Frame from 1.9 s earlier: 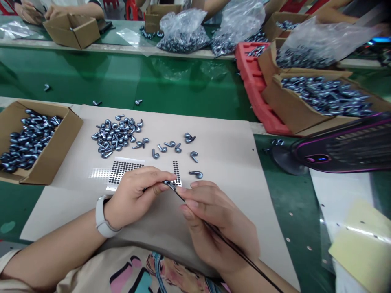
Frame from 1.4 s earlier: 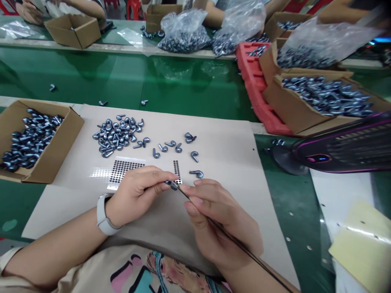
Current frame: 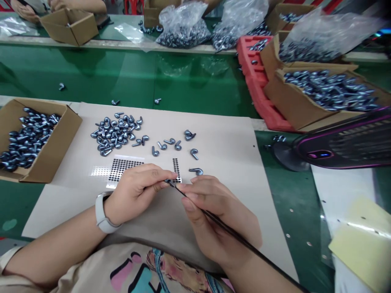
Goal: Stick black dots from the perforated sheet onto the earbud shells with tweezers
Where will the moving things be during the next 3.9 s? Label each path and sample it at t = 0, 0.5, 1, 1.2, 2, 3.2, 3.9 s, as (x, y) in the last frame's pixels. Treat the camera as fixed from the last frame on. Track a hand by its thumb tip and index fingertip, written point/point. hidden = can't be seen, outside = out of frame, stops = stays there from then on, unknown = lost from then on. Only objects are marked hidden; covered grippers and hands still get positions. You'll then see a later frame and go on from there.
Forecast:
black tweezers: (232, 232) (236, 234) (235, 233) (239, 233) (238, 240) (246, 238) (245, 239)

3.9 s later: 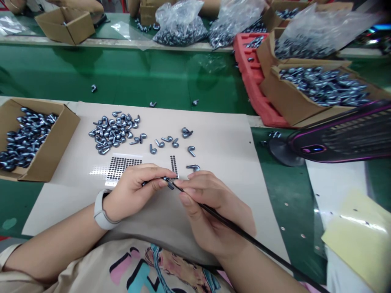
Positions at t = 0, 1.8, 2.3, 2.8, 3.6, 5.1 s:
black tweezers: (237, 230) (177, 181) (170, 180) (165, 180) (171, 178) (199, 193)
metallic blue earbud shell: (168, 182) hidden (182, 103) (209, 103) hidden (151, 92)
left hand: (168, 178)/(181, 178) (157, 113)/(153, 107) (186, 105)/(183, 102) (217, 105)/(213, 104) (226, 100)/(225, 99) (157, 78)/(156, 82)
right hand: (184, 195)/(183, 198) (151, 185)/(159, 185) unknown

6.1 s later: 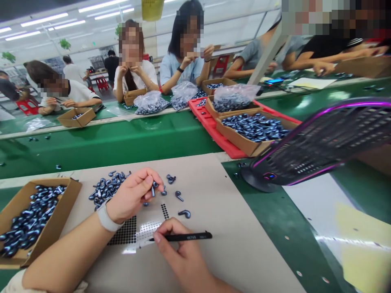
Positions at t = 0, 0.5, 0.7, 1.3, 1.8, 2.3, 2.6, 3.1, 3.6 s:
cardboard box of earbud shells: (35, 220) (35, 220) (35, 220) (35, 220) (35, 220) (25, 220) (23, 222) (21, 221) (25, 221)
metallic blue earbud shell: (153, 188) (158, 201) (156, 200) hidden hidden hidden hidden hidden hidden
left hand: (159, 175)/(158, 184) (162, 186)/(162, 196) (163, 185)/(162, 197) (41, 185)/(43, 192) (72, 209)/(76, 214) (77, 209)/(82, 208) (75, 209)/(73, 214) (50, 205)/(46, 214) (115, 191)/(116, 186)

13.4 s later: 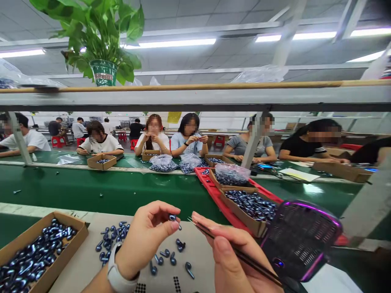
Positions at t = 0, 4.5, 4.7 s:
black tweezers: (237, 253) (224, 276) (200, 258)
left hand: (180, 222)/(177, 213) (102, 220)/(105, 217) (64, 222)/(66, 225)
right hand: (215, 234)/(206, 229) (188, 261)/(183, 258) (175, 251)/(169, 252)

